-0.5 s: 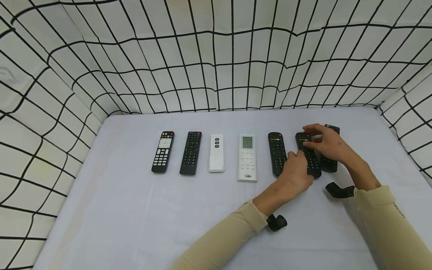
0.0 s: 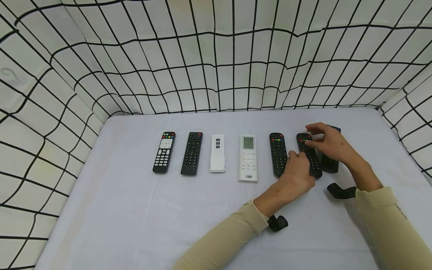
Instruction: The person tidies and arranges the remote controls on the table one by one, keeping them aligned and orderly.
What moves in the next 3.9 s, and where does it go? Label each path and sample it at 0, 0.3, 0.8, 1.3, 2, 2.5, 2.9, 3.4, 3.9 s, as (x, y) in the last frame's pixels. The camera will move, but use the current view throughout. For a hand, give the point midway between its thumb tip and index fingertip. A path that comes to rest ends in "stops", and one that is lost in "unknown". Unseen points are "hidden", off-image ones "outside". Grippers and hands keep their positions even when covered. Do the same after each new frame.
long rectangular black remote: (330, 150) (330, 150) (331, 149) (332, 149) (333, 151) (342, 145) (345, 144) (344, 146) (344, 149)
left hand: (298, 166) (302, 162) (313, 162) (314, 165) (318, 166) (328, 160) (333, 157) (333, 157) (333, 162)
right hand: (297, 134) (306, 128) (320, 125) (325, 127) (323, 129) (330, 123) (332, 121) (331, 123) (330, 129)

